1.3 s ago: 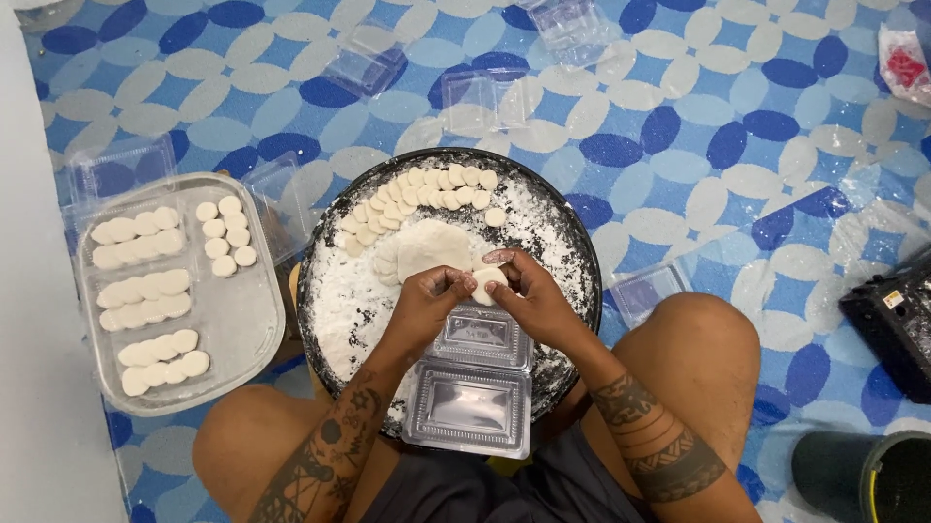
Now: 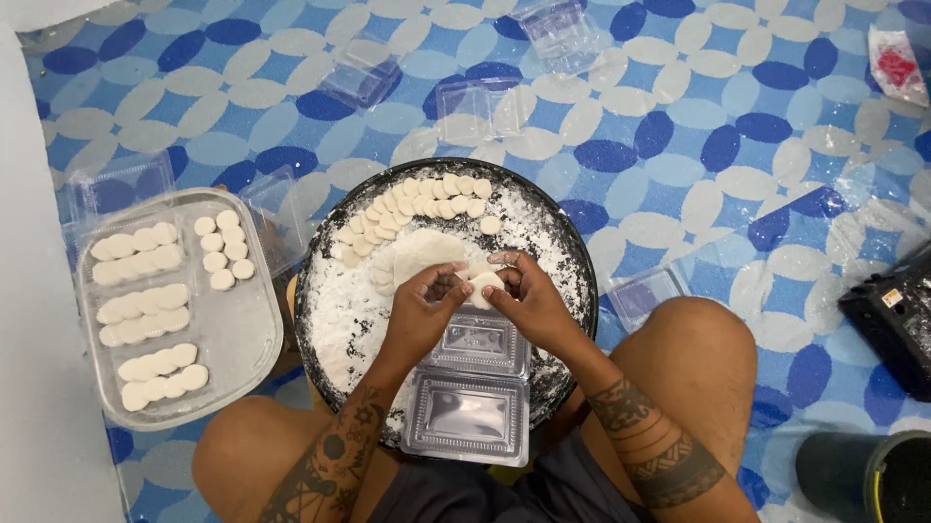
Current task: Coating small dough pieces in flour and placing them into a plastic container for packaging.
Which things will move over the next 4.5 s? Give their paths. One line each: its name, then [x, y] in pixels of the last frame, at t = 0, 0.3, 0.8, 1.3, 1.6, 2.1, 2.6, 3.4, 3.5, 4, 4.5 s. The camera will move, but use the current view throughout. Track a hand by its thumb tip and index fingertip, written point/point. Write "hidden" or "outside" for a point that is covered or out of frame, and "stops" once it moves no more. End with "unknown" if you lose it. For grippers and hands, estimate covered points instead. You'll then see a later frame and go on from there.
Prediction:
left hand: [470, 286]/[466, 270] [471, 287]/[472, 280] [474, 291]/[470, 273] [488, 309]/[476, 276] [487, 310]/[482, 269] [483, 309]/[472, 276] [483, 312]/[477, 287] [492, 307]/[485, 282] [492, 306]/[485, 281] [485, 301]/[475, 265] [492, 319]/[486, 282]
right hand: [484, 294]/[487, 260] [483, 295]/[487, 260] [480, 296]/[484, 263] [487, 285]/[495, 256] [492, 282]/[494, 261] [482, 297]/[481, 267] [473, 310]/[471, 273] [479, 293]/[483, 257] [480, 291]/[484, 256] [481, 288]/[488, 256] [478, 300]/[476, 293]

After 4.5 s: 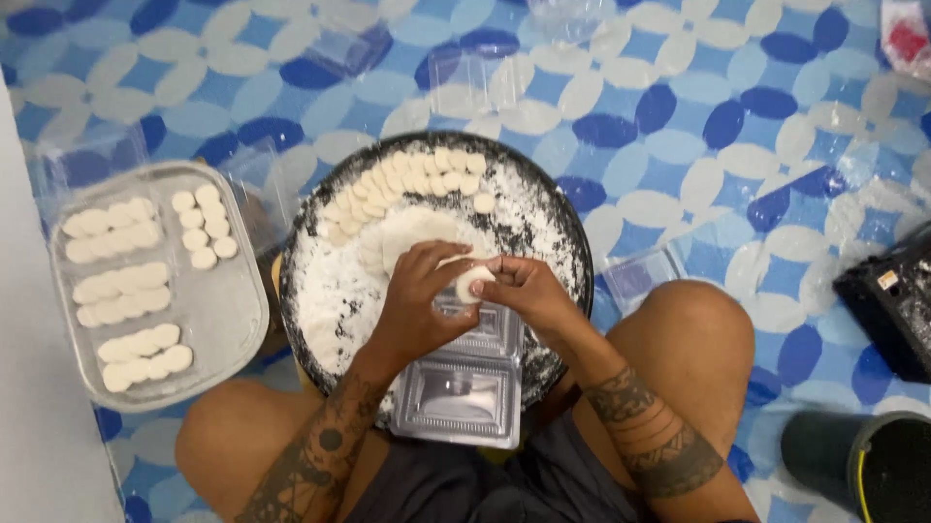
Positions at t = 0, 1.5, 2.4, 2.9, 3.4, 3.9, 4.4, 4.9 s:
round white dough piece: [474, 283] [476, 277] [472, 273] [476, 277] [468, 274] [459, 275] [456, 254] [457, 260]
left hand: [482, 303]/[476, 265] [461, 281]/[455, 244] [469, 275]/[470, 254] [470, 281]/[470, 264] [461, 273]/[455, 247] [454, 262]/[443, 237] [457, 263]/[447, 243] [455, 264]/[450, 249]
right hand: [467, 283]/[465, 276] [484, 265]/[478, 259] [483, 265]/[482, 229] [486, 263]/[482, 232] [481, 264]/[470, 253] [470, 280]/[469, 271] [474, 276]/[478, 246] [471, 272]/[467, 245]

